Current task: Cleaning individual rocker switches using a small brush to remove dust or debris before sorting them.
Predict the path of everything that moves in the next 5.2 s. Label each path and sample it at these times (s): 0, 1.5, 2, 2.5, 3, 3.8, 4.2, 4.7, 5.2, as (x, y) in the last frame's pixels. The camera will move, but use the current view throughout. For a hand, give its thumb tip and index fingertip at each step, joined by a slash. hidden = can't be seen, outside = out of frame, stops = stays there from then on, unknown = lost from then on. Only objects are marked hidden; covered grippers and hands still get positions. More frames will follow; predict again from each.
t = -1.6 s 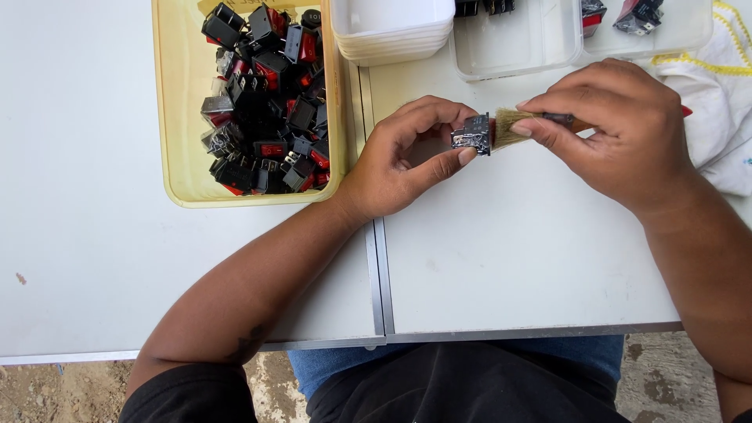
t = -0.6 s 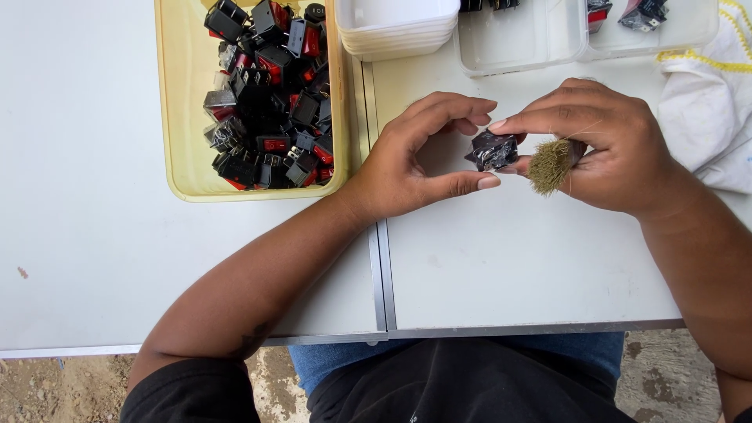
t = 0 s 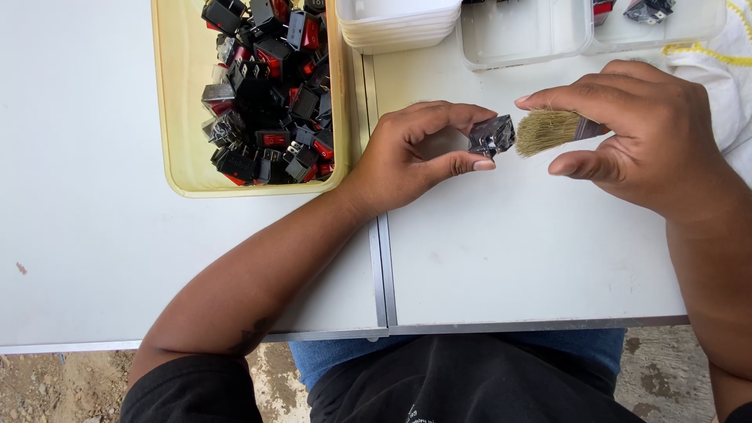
small paintbrush with red-tipped handle: (587, 126) (556, 138) (574, 105) (548, 147) (580, 112) (586, 121) (568, 149) (564, 152) (571, 130)
black and red rocker switch: (491, 135) (482, 143) (481, 139) (479, 140) (481, 113) (486, 137) (480, 138) (483, 149) (484, 150)
left hand: (489, 167)/(491, 120) (473, 161)/(483, 122) (479, 158)/(476, 122) (476, 162)/(471, 127) (476, 134)/(476, 109) (482, 147)/(456, 159) (482, 146)/(458, 163) (487, 155)/(445, 165) (487, 156)/(451, 165)
right hand: (543, 161)/(530, 103) (506, 141)/(522, 113) (513, 106)/(540, 92) (495, 137)/(519, 125) (531, 101)/(549, 90) (533, 127)/(548, 104) (533, 166)/(535, 139) (527, 154)/(532, 132) (523, 128)/(535, 116)

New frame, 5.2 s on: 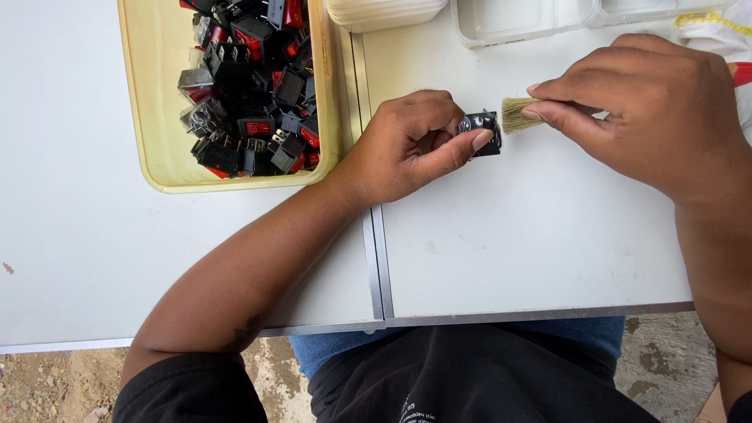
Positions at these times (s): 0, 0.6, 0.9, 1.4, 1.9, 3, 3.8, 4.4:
small paintbrush with red-tipped handle: (576, 108) (589, 158) (579, 106) (573, 140) (579, 113) (580, 116) (570, 119) (567, 144)
black and red rocker switch: (482, 133) (482, 131) (482, 132) (479, 129) (480, 130) (476, 134) (485, 114) (473, 129)
left hand: (484, 140)/(445, 150) (486, 141)/(443, 151) (487, 139)/(442, 152) (484, 136)/(439, 151) (484, 137)/(438, 153) (484, 141)/(434, 152) (486, 142)/(483, 103) (472, 150)/(466, 116)
right hand: (524, 107)/(537, 93) (552, 158)/(548, 129) (523, 109)/(539, 94) (544, 147)/(544, 119) (534, 118)/(545, 95) (556, 132)/(538, 99) (494, 143)/(505, 79) (505, 147)/(528, 137)

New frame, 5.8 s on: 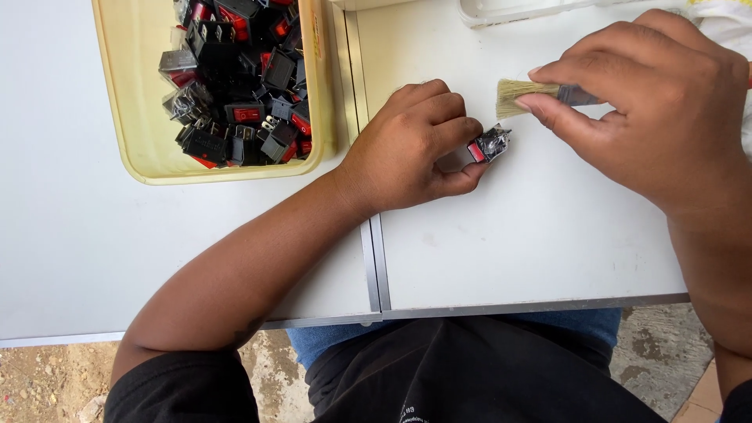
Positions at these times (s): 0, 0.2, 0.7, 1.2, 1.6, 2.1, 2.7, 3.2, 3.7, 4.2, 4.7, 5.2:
small paintbrush with red-tipped handle: (576, 95) (551, 134) (561, 121) (574, 90) (589, 115) (570, 118) (577, 100) (563, 118) (584, 100) (561, 110) (641, 66) (572, 92)
black and red rocker switch: (489, 145) (480, 154) (478, 148) (485, 140) (483, 125) (482, 123) (483, 98) (489, 88) (481, 72) (491, 90) (482, 83) (486, 91)
left hand: (481, 161)/(475, 138) (479, 166)/(471, 146) (474, 164)/(468, 144) (473, 160)/(468, 139) (475, 150)/(472, 130) (474, 147)/(462, 136) (471, 114)/(443, 126) (478, 110)/(493, 70) (476, 106)/(481, 64) (480, 116)/(488, 76) (476, 112)/(481, 80) (478, 116)/(486, 83)
right hand: (508, 99)/(536, 85) (495, 139)/(514, 122) (500, 139)/(520, 112) (512, 100)/(544, 78) (564, 116)/(558, 100) (529, 119)/(531, 107) (531, 94)/(538, 82) (540, 97)/(541, 87) (552, 81)/(559, 71) (533, 88)/(541, 77) (610, 51)/(612, 40) (549, 78)/(557, 66)

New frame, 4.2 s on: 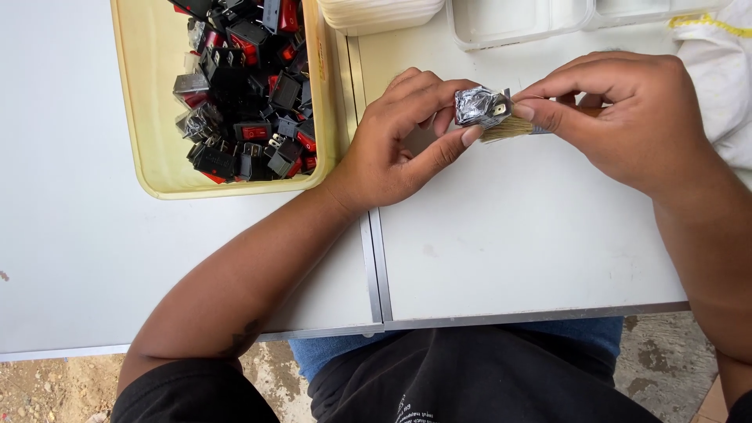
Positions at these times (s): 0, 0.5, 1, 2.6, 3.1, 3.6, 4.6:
small paintbrush with red-tipped handle: (550, 122) (622, 81) (560, 106) (708, 3) (587, 129) (603, 105) (607, 121)
black and red rocker switch: (200, 122) (200, 122) (200, 122) (200, 122) (200, 122) (200, 122) (242, 33)
left hand: (472, 129)/(479, 93) (468, 126)/(472, 96) (470, 130)/(477, 99) (479, 130)/(483, 114) (499, 173)/(492, 156) (146, 54)/(70, 52) (191, 17)/(224, 42)
right hand: (523, 102)/(530, 92) (593, 68)/(595, 57) (537, 93)/(544, 82) outside (576, 105)/(535, 92) (596, 91)/(550, 76) (544, 84)/(552, 89)

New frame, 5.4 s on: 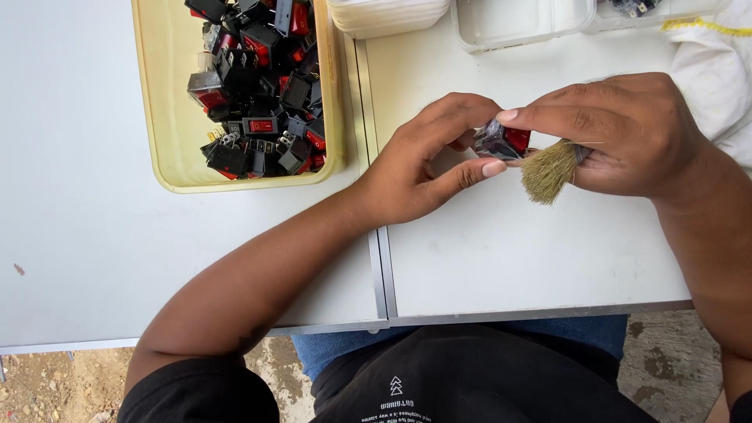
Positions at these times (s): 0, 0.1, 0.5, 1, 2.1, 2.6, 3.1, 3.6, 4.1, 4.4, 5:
small paintbrush with red-tipped handle: (576, 155) (569, 144) (611, 71) (562, 90) (559, 105) (578, 94) (569, 92) (563, 112) (566, 115) (567, 104) (573, 124)
black and red rocker switch: (502, 140) (495, 129) (478, 103) (472, 100) (471, 109) (476, 110) stops
left hand: (492, 158)/(507, 119) (491, 151)/(501, 115) (478, 129)/(486, 99) (478, 126)/(457, 121) (479, 134)/(467, 123) (461, 131)/(473, 95) (460, 134)/(473, 101) (451, 135)/(475, 100) (461, 133)/(475, 98) stops
right hand: (512, 152)/(510, 116) (508, 142)/(508, 102) (550, 75)/(575, 42) (517, 77)/(536, 66) (516, 106)/(533, 80) (537, 98)/(547, 71) (528, 95)/(538, 73) (528, 117)/(528, 94) (526, 121)/(531, 93) (527, 103)/(532, 86) (531, 123)/(537, 98)

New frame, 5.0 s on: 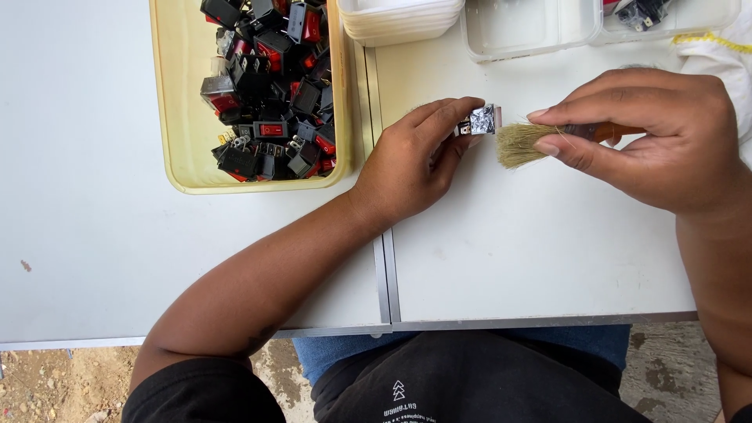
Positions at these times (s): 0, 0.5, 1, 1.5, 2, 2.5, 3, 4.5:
small paintbrush with red-tipped handle: (576, 134) (566, 123) (573, 105) (571, 104) (586, 98) (579, 114) (582, 115) (560, 98)
black and red rocker switch: (481, 121) (479, 120) (482, 122) (482, 123) (490, 134) (486, 121) (484, 115) (468, 119)
left hand: (467, 136)/(478, 103) (469, 137)/(477, 102) (469, 140)/(479, 105) (467, 140)/(481, 104) (478, 151)/(489, 117) (481, 144)/(478, 112) (480, 144)/(477, 111) (458, 138)/(472, 107)
right hand: (535, 132)/(541, 108) (528, 122)/(535, 104) (530, 102)/(540, 89) (527, 107)/(536, 89) (538, 96)/(553, 75) (523, 158)/(522, 89) (525, 125)/(541, 93) (560, 87)/(526, 104)

